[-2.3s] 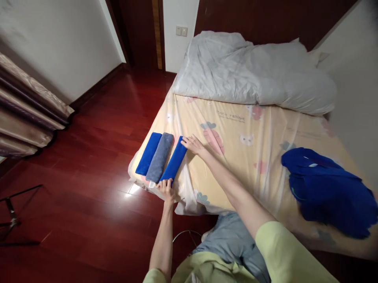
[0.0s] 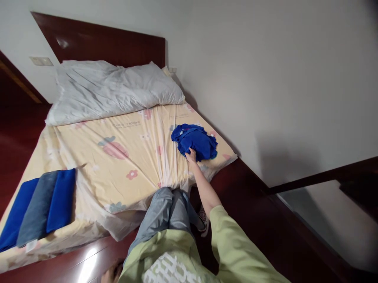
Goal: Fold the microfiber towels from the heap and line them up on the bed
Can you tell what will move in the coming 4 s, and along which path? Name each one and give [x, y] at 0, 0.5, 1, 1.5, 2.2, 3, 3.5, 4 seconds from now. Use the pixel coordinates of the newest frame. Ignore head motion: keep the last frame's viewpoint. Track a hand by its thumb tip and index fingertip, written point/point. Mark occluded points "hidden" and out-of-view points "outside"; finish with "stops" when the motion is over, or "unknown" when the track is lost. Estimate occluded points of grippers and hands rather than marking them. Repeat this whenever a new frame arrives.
blue microfiber towel: [196, 144] [194, 144] [197, 127] [175, 125] [145, 165] [134, 194] [142, 202] [129, 193]
right hand: [186, 153]/[188, 148] [196, 149]/[193, 144] [203, 120]/[204, 109] [186, 110]/[189, 91] [152, 147]/[136, 147] [130, 187]/[142, 190] [147, 190]/[155, 191] [182, 152]/[182, 146]

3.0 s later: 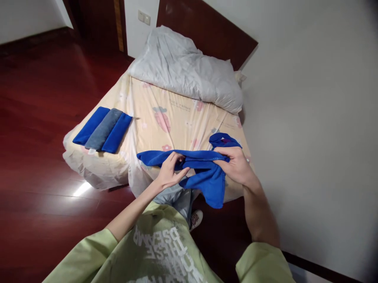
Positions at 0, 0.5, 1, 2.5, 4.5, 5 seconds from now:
blue microfiber towel: [198, 164] [193, 173] [184, 159] [184, 152] [177, 136] [174, 153]
left hand: [187, 166]/[185, 159] [164, 169]/[170, 161] [112, 151]/[115, 148] [96, 108]/[93, 102] [113, 131]/[114, 130] [117, 157]/[119, 154]
right hand: [209, 158]/[214, 166] [214, 168]/[214, 172] [245, 157]/[246, 151] [245, 163]/[244, 164] [225, 157]/[226, 158] [216, 170]/[217, 173]

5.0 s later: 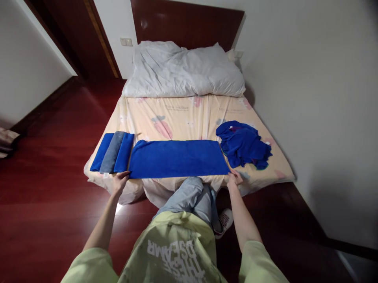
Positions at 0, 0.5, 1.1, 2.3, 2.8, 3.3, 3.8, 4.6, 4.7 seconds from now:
left hand: [128, 176]/[130, 172] [132, 172]/[136, 170] [139, 140]/[141, 139] [153, 151]/[149, 144] [154, 150]/[149, 144] [154, 151]/[149, 144] [154, 151]/[149, 145] [178, 213]/[179, 199] [178, 213]/[178, 197]
right hand: [229, 166]/[230, 168] [225, 168]/[226, 162] [192, 159]/[195, 153] [192, 158]/[195, 152] [207, 147]/[212, 143] [214, 145]/[217, 140] [203, 150]/[206, 144] [179, 199]/[178, 191] [180, 195]/[180, 188]

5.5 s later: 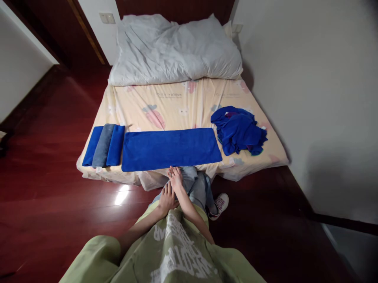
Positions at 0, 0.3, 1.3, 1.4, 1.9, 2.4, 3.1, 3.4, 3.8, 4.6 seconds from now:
blue microfiber towel: [171, 149] [171, 149] [171, 149] [171, 149] [173, 149] [173, 149] [175, 137] [174, 105] [171, 106] [164, 154]
left hand: [176, 200]/[174, 186] [176, 200]/[174, 187] [167, 145]/[170, 146] [166, 139]/[170, 141] [173, 132]/[173, 130] [173, 128]/[172, 128] [161, 99]/[159, 101] [129, 68]/[126, 62] [120, 63]/[119, 59] [119, 125]/[119, 122]
right hand: [175, 170]/[176, 167] [175, 168]/[176, 167] [176, 167]/[176, 167] [176, 167]/[176, 167] [177, 167]/[175, 168] [176, 166]/[175, 169] [208, 141]/[207, 146] [232, 78]/[233, 81] [238, 66]/[238, 68] [211, 119]/[214, 117]

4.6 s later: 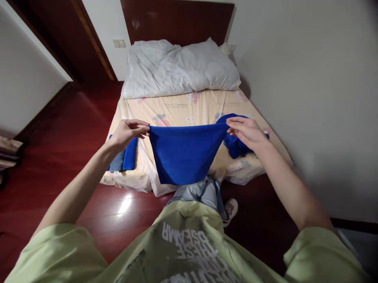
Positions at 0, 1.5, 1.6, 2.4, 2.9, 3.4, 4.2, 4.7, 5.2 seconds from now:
blue microfiber towel: [185, 153] [178, 148] [178, 149] [177, 149] [176, 153] [176, 150] stops
left hand: [150, 128]/[148, 126] [160, 166]/[158, 167] [160, 166]/[158, 168] [160, 145]/[159, 149] [158, 131]/[157, 133] [160, 131]/[158, 129] [162, 164]/[163, 156] [161, 171]/[164, 166] [158, 169]/[164, 163]

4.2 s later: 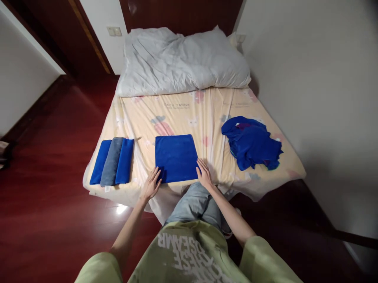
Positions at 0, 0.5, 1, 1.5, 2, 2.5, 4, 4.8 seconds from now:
left hand: [161, 179]/[161, 169] [159, 186]/[162, 179] [155, 182]/[162, 175] [155, 178]/[158, 175] [156, 176]/[156, 174] [154, 174]/[155, 174] [154, 170]/[154, 171] [166, 179]/[164, 168]
right hand: [197, 167]/[195, 159] [199, 181]/[194, 173] [202, 177]/[196, 170] [202, 175]/[197, 169] [201, 175]/[197, 171] [200, 171]/[199, 172] [200, 168]/[198, 170] [193, 177]/[193, 166]

